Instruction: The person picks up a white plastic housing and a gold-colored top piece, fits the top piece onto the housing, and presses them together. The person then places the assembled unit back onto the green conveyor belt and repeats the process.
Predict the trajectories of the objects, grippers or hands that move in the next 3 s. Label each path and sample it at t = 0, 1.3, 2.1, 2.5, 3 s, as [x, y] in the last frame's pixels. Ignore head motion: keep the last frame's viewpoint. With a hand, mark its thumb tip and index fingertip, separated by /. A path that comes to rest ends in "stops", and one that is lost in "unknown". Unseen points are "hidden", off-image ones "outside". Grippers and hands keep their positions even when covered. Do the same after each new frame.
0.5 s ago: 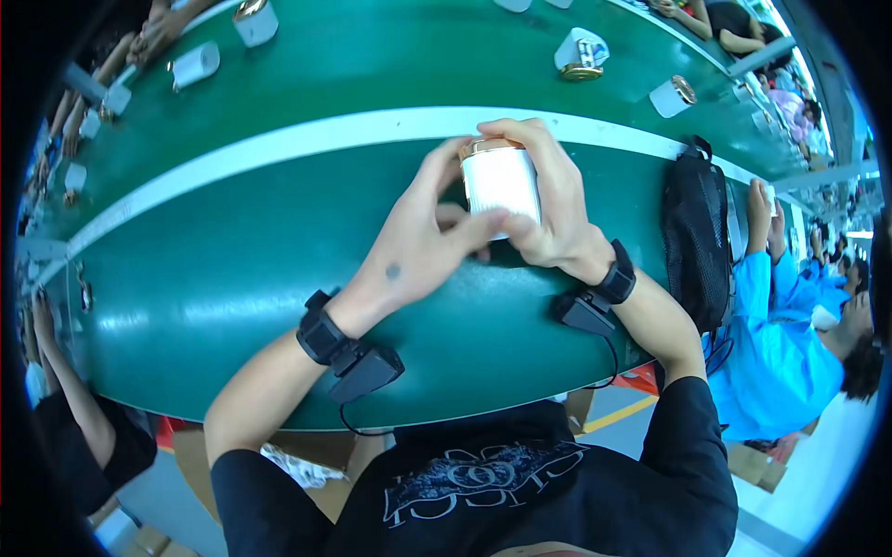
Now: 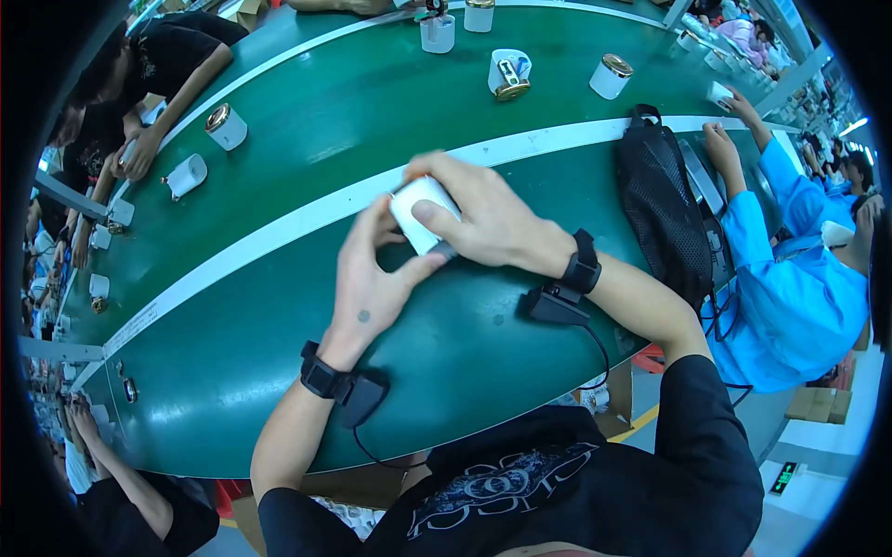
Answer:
white ribbed unit with gold top: [425, 213] [275, 213] hidden hidden hidden
white ribbed plastic housing: [509, 67] [453, 128] [448, 229] [511, 256] [512, 282]
gold top piece: [511, 88] [490, 83] [461, 218] [475, 204] [462, 239]
left hand: [442, 263]/[401, 197] [346, 272]/[281, 222] [365, 309]/[349, 267] [390, 342]/[392, 304] [388, 334]/[395, 318]
right hand: [415, 207]/[414, 170] [438, 116]/[460, 87] [354, 302]/[381, 288] [380, 282]/[407, 274] [368, 342]/[370, 298]

